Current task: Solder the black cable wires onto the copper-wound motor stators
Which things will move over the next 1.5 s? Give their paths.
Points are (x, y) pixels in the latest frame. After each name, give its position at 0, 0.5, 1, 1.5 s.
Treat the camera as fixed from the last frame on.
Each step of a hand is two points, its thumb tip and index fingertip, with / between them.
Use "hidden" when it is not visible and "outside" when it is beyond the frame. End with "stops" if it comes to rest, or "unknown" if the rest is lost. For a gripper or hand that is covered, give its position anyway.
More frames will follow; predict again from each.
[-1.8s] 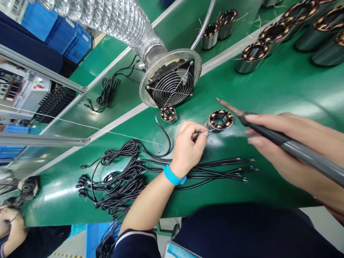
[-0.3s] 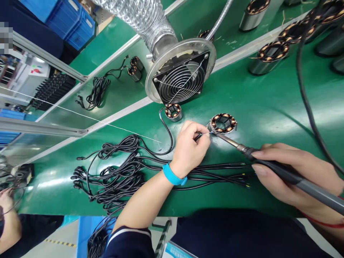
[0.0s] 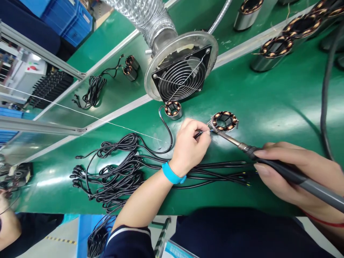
soldering iron: (282, 171) (285, 165) (264, 132) (244, 130)
left hand: (202, 132)/(207, 134) (203, 132)/(208, 135) (203, 133)/(208, 135) (205, 132)/(202, 129)
right hand: (251, 157)/(249, 157) (251, 157)/(251, 152) (230, 127)/(219, 113) (219, 126)/(214, 109)

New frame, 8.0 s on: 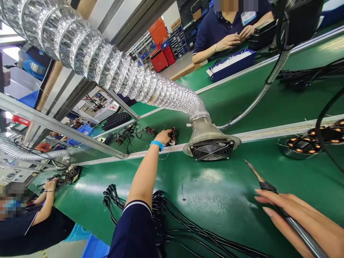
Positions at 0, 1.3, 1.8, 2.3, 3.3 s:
soldering iron: hidden hidden hidden outside (263, 226)
copper-wound motor stator: (171, 136) (139, 135) stops
copper-wound motor stator: (300, 148) (301, 172) (304, 173) (305, 172) (246, 206)
black power cable: (157, 143) (117, 142) stops
thin solder wire: hidden (150, 166) (150, 166) (136, 166) (123, 158)
left hand: (171, 137)/(171, 131) (323, 187)/(324, 173) (157, 163)/(158, 158) (168, 153)/(169, 153) (221, 186)/(220, 196)

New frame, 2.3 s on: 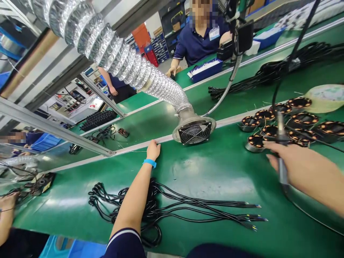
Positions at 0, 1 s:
soldering iron: (282, 150) (233, 179)
copper-wound motor stator: (256, 143) (222, 174)
thin solder wire: (132, 151) (123, 136)
left hand: (158, 145)/(159, 144) (204, 161)/(204, 168)
right hand: (268, 152)/(263, 148) (221, 178)/(216, 166)

